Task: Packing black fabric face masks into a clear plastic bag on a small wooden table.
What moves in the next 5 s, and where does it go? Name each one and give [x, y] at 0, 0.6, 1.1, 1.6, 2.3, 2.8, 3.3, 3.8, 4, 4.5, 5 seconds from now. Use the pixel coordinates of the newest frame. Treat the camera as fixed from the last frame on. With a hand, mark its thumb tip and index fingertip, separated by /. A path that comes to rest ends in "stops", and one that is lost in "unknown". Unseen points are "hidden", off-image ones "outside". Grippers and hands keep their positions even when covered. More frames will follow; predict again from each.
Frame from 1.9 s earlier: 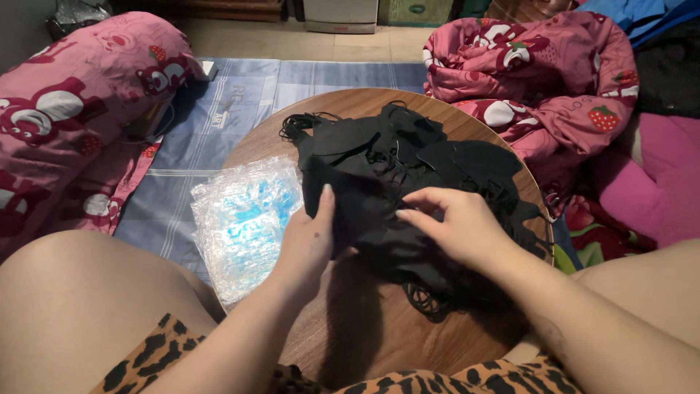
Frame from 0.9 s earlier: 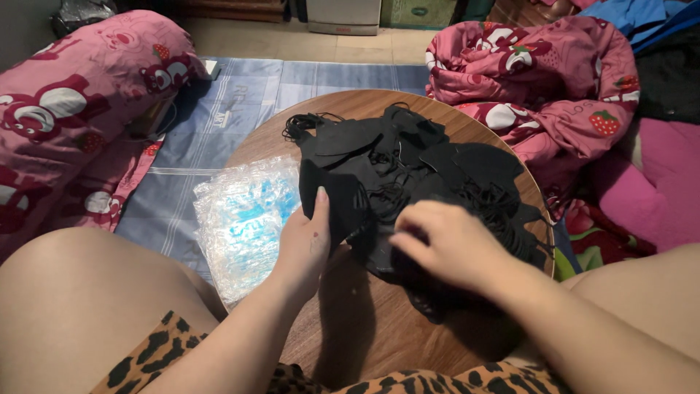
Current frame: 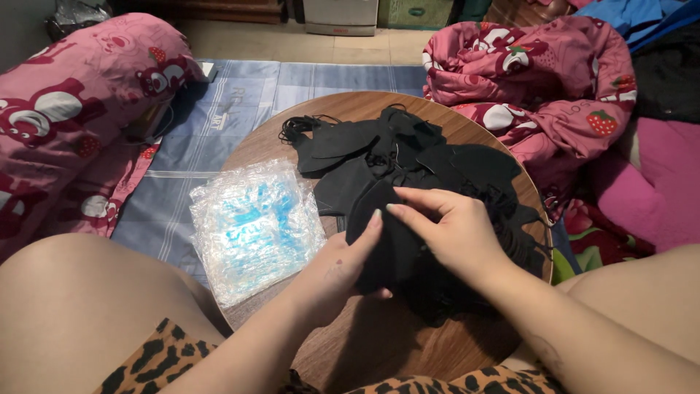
stack of black face masks: [377, 241] [383, 240] [380, 237] [383, 245] [350, 210] [338, 207] [341, 209] [354, 217] [355, 220] [380, 236] [383, 239]
black fabric face mask: hidden hidden hidden hidden [408, 245] [410, 238] [418, 228] [407, 206] [403, 215] [395, 236] [393, 241]
left hand: [381, 214]/[398, 247] [388, 223]/[400, 248] [391, 231]/[392, 255] [390, 237]/[384, 271] [332, 181]/[350, 214] [328, 178]/[344, 208] [330, 186]/[347, 216] [374, 197]/[385, 227] [379, 204]/[392, 237] [389, 222]/[403, 241] [390, 224]/[401, 243]
right hand: [394, 211]/[394, 191] [393, 214]/[391, 195] [384, 217]/[386, 169] [371, 238]/[364, 196] [399, 243]/[407, 211] [401, 281]/[402, 236] [394, 241]/[386, 240] [424, 181]/[425, 173] [418, 188]/[421, 173] [399, 212]/[390, 187] [394, 218]/[385, 191]

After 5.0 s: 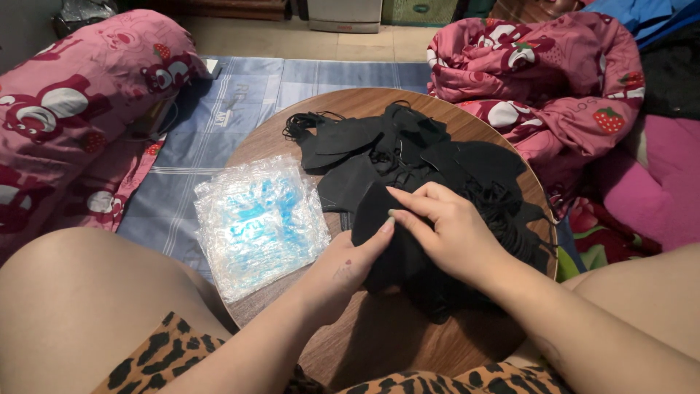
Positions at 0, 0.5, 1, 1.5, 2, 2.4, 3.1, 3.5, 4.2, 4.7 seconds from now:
stack of black face masks: [385, 238] [387, 238] [383, 238] [374, 220] [344, 205] [341, 206] [347, 208] [362, 219] [387, 239] [391, 238]
black fabric face mask: hidden hidden hidden hidden [418, 234] [419, 230] [404, 216] [402, 225] [400, 240] [402, 239]
left hand: [393, 222]/[404, 241] [393, 220]/[402, 247] [386, 229]/[386, 243] [364, 200]/[370, 232] [328, 181]/[343, 210] [331, 183]/[344, 211] [346, 204]/[352, 222] [372, 200]/[404, 237] [400, 221]/[412, 249] [396, 226]/[398, 253]
right hand: [397, 216]/[387, 189] [397, 214]/[389, 190] [376, 225]/[368, 195] [398, 221]/[393, 192] [387, 275]/[398, 226] [392, 273]/[393, 249] [421, 187]/[419, 181] [414, 195]/[416, 179] [399, 208]/[400, 196] [398, 209]/[398, 192]

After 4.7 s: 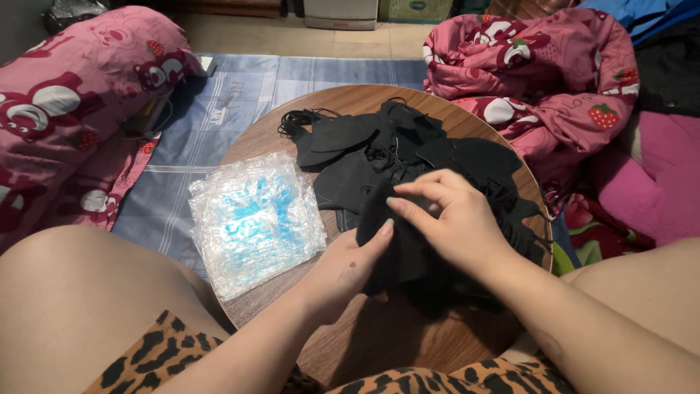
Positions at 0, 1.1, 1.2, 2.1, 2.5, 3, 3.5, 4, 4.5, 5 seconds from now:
stack of black face masks: [387, 235] [360, 211] [351, 209] [339, 205] [331, 201] [351, 207] [377, 231] [383, 233] [385, 233] [382, 240]
black fabric face mask: hidden hidden hidden [429, 221] [419, 182] [406, 202] [396, 231] [398, 235] hidden hidden
left hand: [392, 223]/[394, 250] [348, 183]/[356, 212] [343, 184]/[352, 211] [329, 186]/[340, 211] [322, 183]/[330, 205] [371, 185]/[379, 211] [389, 215]/[408, 224] [395, 220]/[407, 233] [394, 224]/[405, 249] [395, 236]/[393, 253]
right hand: [394, 206]/[394, 189] [410, 214]/[412, 197] [404, 228]/[409, 203] [401, 251]/[398, 247] [442, 166]/[436, 159] [434, 171]/[438, 164] [399, 200]/[398, 188] [396, 204]/[393, 191] [395, 206]/[392, 189] [372, 236]/[357, 205]

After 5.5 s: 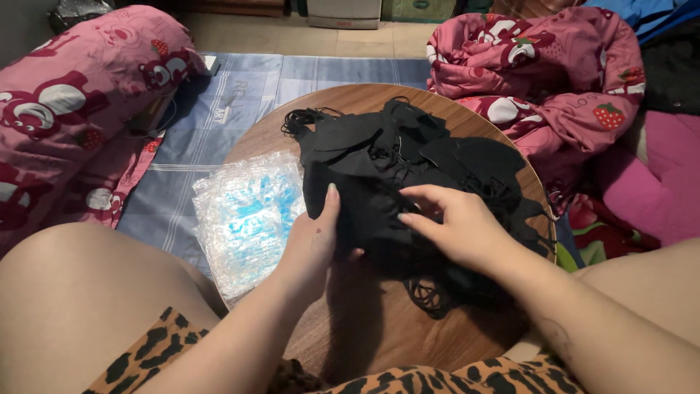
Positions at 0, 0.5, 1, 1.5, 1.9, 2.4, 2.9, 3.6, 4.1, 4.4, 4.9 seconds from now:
stack of black face masks: [355, 211] [340, 206] [320, 199] [322, 201] [325, 202] [354, 211] [379, 228] [386, 234] [386, 238] [383, 228] [347, 205]
black fabric face mask: hidden [429, 208] [429, 208] [429, 208] [432, 202] [434, 187] [397, 228] [399, 235] hidden hidden hidden
left hand: [335, 176]/[348, 209] [328, 175]/[339, 207] [311, 175]/[320, 202] [312, 177]/[322, 206] [315, 178]/[323, 208] [356, 174]/[363, 207] [406, 212]/[400, 228] [398, 223]/[408, 239] [405, 247]/[396, 263] [399, 228]/[396, 259] [332, 171]/[346, 208]
right hand: [406, 221]/[403, 192] [401, 271]/[405, 217] [418, 245]/[427, 203] [419, 245]/[424, 208] [433, 233]/[424, 214] [458, 155]/[461, 148] [403, 193]/[393, 176] [399, 209]/[393, 192] [380, 223]/[370, 195] [383, 226]/[382, 173] [410, 232]/[417, 196]

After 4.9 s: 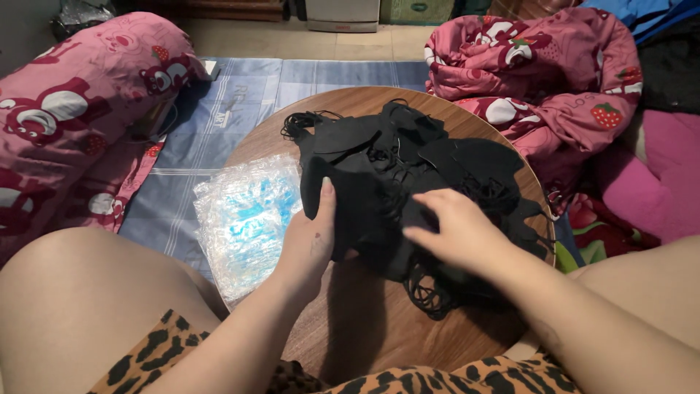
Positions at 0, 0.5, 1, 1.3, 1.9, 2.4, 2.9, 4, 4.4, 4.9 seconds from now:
stack of black face masks: [345, 206] [346, 208] [346, 210] [345, 211] [349, 210] [373, 225] [378, 229] [383, 238] [366, 213] [348, 211]
black fabric face mask: hidden [427, 211] [429, 213] [440, 183] [404, 211] [390, 226] [394, 231] hidden hidden hidden
left hand: [329, 172]/[344, 209] [332, 176]/[346, 213] [331, 178]/[346, 215] [332, 178]/[347, 213] [375, 183]/[379, 207] [388, 199]/[390, 226] [395, 207]/[394, 232] [398, 247]/[390, 268] [359, 192]/[362, 223] [343, 182]/[350, 213]
right hand: [408, 232]/[415, 197] [419, 252]/[433, 206] [437, 235]/[430, 219] [455, 165]/[462, 160] [417, 188]/[421, 166] [397, 200]/[391, 177] [394, 200]/[387, 182] [369, 230]/[356, 193] [409, 225]/[404, 184] [417, 257]/[428, 207]

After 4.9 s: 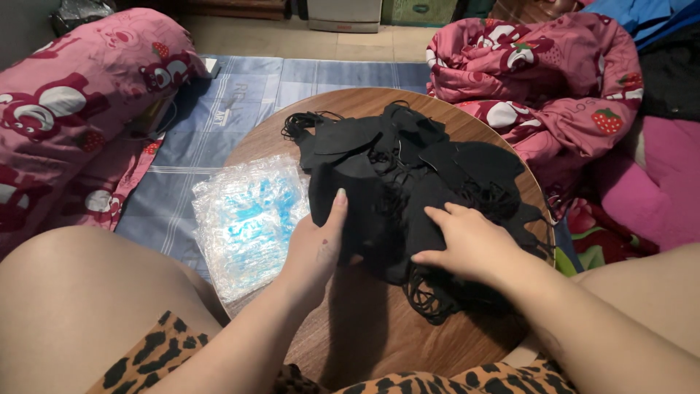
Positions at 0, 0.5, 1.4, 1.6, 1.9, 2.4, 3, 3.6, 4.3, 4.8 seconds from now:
stack of black face masks: [350, 212] [353, 213] [351, 214] [356, 210] [381, 230] [388, 235] [389, 238] [375, 217] [408, 221] [406, 226]
black fabric face mask: [429, 217] [428, 221] [426, 190] [407, 209] [399, 231] [401, 236] hidden hidden hidden hidden
left hand: [345, 184]/[352, 214] [350, 188]/[353, 216] [358, 180]/[364, 214] [382, 187]/[386, 217] [407, 205]/[402, 228] [401, 223]/[410, 234] [400, 239]/[389, 263] [369, 186]/[370, 222] [249, 199]/[215, 200] [244, 228]/[206, 227]
right hand: [417, 259]/[429, 209] [420, 278]/[426, 212] [436, 169]/[454, 156] [417, 186]/[422, 160] [402, 200]/[394, 176] [399, 210]/[392, 185] [376, 238]/[361, 198] [416, 230]/[413, 184] [408, 191]/[402, 192] [406, 201]/[402, 200]

